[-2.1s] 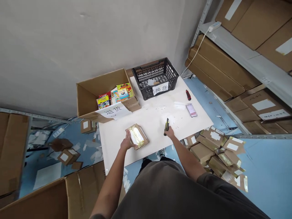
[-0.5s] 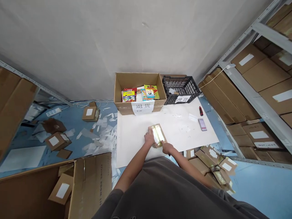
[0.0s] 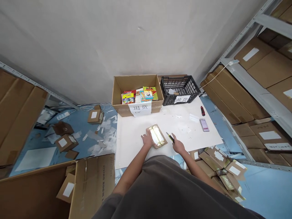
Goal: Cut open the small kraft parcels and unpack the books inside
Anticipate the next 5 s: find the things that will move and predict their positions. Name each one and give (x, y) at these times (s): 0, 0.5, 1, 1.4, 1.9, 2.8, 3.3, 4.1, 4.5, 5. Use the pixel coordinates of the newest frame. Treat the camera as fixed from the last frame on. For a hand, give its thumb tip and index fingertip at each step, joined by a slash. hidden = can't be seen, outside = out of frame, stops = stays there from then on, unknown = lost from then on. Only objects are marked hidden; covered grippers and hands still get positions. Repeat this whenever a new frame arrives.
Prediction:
small taped kraft parcel: (157, 136) (156, 132) (152, 137) (152, 136) (152, 136) (152, 135) (153, 134) (153, 134) (152, 133) (145, 135)
black and yellow utility knife: (172, 138) (168, 133) (164, 129) (167, 140) (168, 144) (167, 141) (168, 135) (161, 123) (163, 136) (158, 129)
left hand: (156, 146)/(151, 130) (160, 143)/(162, 137) (155, 145)/(157, 138) (155, 145)/(156, 136) (156, 143)/(155, 133) (155, 135)/(153, 128) (154, 133)/(152, 128) (151, 138)/(148, 133) (149, 145)/(154, 137) (149, 143)/(150, 136)

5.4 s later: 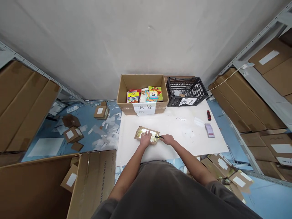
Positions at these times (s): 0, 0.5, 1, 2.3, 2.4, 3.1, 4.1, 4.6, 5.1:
small taped kraft parcel: (147, 135) (147, 136) (147, 137) (148, 135) (148, 135) (149, 135) (152, 134) (149, 129) (147, 133)
black and yellow utility knife: (161, 137) (163, 142) (167, 145) (163, 139) (162, 139) hidden (162, 139) (159, 138) (156, 135)
left hand: (151, 143)/(152, 137) (150, 144)/(152, 135) (151, 137)/(150, 128) (151, 133)/(150, 128) (151, 133)/(150, 128) (152, 133)/(148, 128) (147, 140)/(145, 136) (145, 139)/(145, 137) (144, 140)/(144, 128)
right hand: (160, 139)/(162, 139) (160, 142)/(163, 146) (165, 143)/(166, 148) (163, 140)/(165, 139) (161, 140)/(162, 139) unknown

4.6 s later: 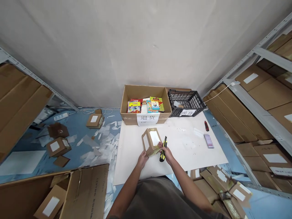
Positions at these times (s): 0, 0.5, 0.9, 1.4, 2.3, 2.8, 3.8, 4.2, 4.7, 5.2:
small taped kraft parcel: (152, 141) (150, 145) (149, 145) (149, 146) (150, 145) (153, 148) (155, 148) (155, 148) (155, 148) (156, 150)
black and yellow utility knife: (163, 150) (160, 147) (151, 139) (150, 139) (158, 158) (167, 150) (171, 150) (169, 151) (170, 153) (171, 160)
left hand: (147, 152)/(146, 149) (147, 153)/(147, 139) (147, 154)/(147, 139) (147, 153)/(147, 138) (147, 153)/(147, 140) (155, 157)/(153, 147) (159, 158)/(160, 149) stops
right hand: (161, 149)/(159, 145) (157, 146)/(157, 143) (152, 143)/(150, 137) (151, 145)/(150, 136) (160, 166)/(157, 157) (162, 149)/(167, 145) (170, 148)/(168, 150) (168, 152)/(170, 154) (169, 154)/(170, 156) (169, 158)/(171, 160)

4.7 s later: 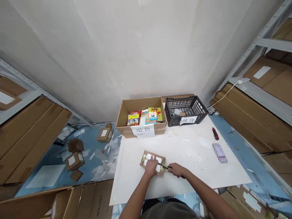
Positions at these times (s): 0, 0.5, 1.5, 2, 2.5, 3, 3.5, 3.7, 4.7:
black and yellow utility knife: (169, 168) (170, 177) (171, 173) (185, 160) (166, 148) (171, 164) (168, 155) (168, 164) (177, 173)
left hand: (154, 177)/(157, 164) (154, 175)/(157, 163) (158, 163)/(159, 154) (158, 163)/(158, 154) (156, 165)/(152, 157) (155, 179)/(159, 166) (157, 177)/(158, 165) (157, 177)/(158, 165) (156, 176)/(159, 161)
right hand: (167, 169)/(168, 172) (168, 174)/(170, 177) (170, 175)/(171, 172) (184, 162)/(186, 161) (161, 151)/(165, 149) (165, 165)/(169, 163) (165, 155)/(165, 156) (168, 166)/(168, 166) (170, 170)/(171, 171)

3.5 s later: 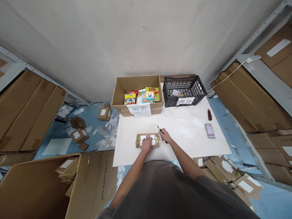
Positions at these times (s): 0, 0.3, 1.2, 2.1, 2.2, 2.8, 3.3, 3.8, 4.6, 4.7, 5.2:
small taped kraft parcel: (147, 141) (148, 140) (149, 140) (150, 140) (150, 140) (149, 141) (149, 141) (149, 140) (148, 138) (147, 137) (143, 136)
black and yellow utility knife: (161, 131) (161, 139) (167, 145) (167, 144) (165, 143) (164, 142) (180, 137) (178, 138) (174, 137) stops
left hand: (151, 148)/(152, 139) (150, 148)/(152, 140) (150, 147)/(153, 136) (153, 140)/(150, 131) (153, 140)/(151, 132) (152, 139)/(151, 133) (152, 140)/(151, 133) (151, 138)/(150, 132) (145, 140)/(144, 135) (144, 139)/(142, 135) (133, 138)/(134, 132)
right hand: (158, 132)/(159, 132) (161, 140)/(161, 140) (162, 143)/(163, 144) (167, 144)/(167, 146) (165, 143)/(166, 144) (163, 144)/(163, 141) (176, 139)/(178, 137) (182, 134)/(182, 134) (154, 133)/(158, 131) (152, 131)/(156, 128) (144, 139)/(151, 129)

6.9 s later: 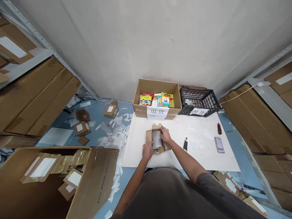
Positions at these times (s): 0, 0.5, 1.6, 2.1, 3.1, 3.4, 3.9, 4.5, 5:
small taped kraft parcel: (157, 139) (152, 140) (140, 138) stops
translucent bubble wrap: (157, 139) (152, 141) (164, 138) (171, 143) (164, 140) (167, 139) (176, 138) (183, 137) (187, 136)
left hand: (152, 148)/(153, 141) (147, 148)/(148, 141) (132, 144)/(133, 136) (161, 146)/(162, 141) unknown
right hand: (163, 134)/(160, 127) (150, 144)/(150, 133) (166, 135)/(164, 132) (173, 143)/(174, 135) (168, 144)/(169, 141) (169, 142)/(168, 142) (181, 144)/(181, 145) (184, 143)/(183, 143) (181, 143)/(182, 141)

